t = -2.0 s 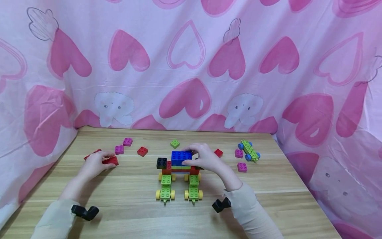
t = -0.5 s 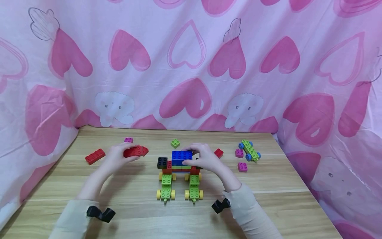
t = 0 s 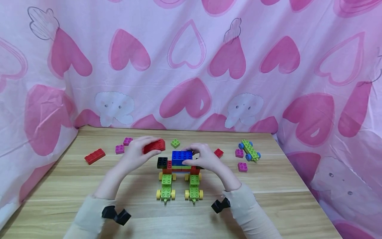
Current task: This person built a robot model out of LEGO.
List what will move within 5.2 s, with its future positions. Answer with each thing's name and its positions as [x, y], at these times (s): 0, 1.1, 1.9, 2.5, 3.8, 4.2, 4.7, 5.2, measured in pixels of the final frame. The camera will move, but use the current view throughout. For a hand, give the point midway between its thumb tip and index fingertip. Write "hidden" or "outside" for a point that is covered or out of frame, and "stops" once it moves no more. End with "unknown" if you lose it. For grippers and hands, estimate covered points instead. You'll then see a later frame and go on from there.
red 2x4 brick: [155, 146] [172, 153] stops
left hand: [160, 146] [179, 153] stops
right hand: [182, 158] [182, 158] [182, 158] [183, 158] [182, 158] [182, 158] [182, 158] [192, 151]

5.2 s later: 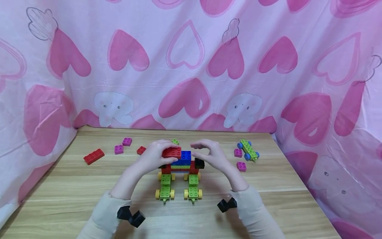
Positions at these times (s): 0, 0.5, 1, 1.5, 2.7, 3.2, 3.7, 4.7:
red 2x4 brick: [216, 154] [216, 154] [216, 154] [215, 155] [214, 154] [211, 146] [201, 145] [190, 152]
right hand: [191, 151] [209, 146] [212, 152] [212, 157] [210, 156] [207, 146] [197, 144] [185, 154]

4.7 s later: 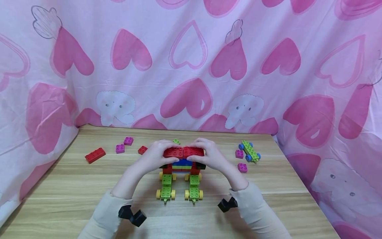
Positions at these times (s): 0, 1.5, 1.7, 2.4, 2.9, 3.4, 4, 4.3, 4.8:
left hand: [180, 154] [180, 154] [180, 154] [180, 154] [180, 154] [179, 154] [151, 143] [128, 140] [104, 146]

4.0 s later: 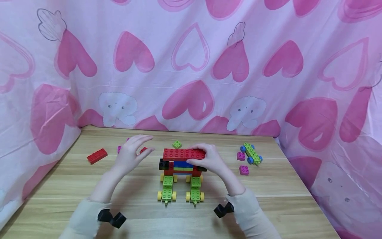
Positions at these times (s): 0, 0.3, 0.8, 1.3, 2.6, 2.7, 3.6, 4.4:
red 2x4 brick: [97, 156] [97, 156] [97, 156] [100, 154] [103, 152] [106, 150] [156, 139] [181, 144]
left hand: [153, 144] [130, 141] [106, 147] [102, 150] [102, 151] [106, 149] [156, 139] [182, 145]
right hand: [187, 156] [187, 156] [187, 156] [187, 156] [187, 156] [187, 156] [187, 155] [190, 144]

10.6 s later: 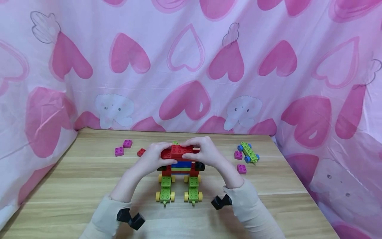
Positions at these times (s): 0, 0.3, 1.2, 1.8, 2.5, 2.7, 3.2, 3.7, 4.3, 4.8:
left hand: [177, 154] [177, 155] [176, 154] [176, 154] [176, 153] [175, 152] [174, 153] [161, 144] [129, 138] [121, 144]

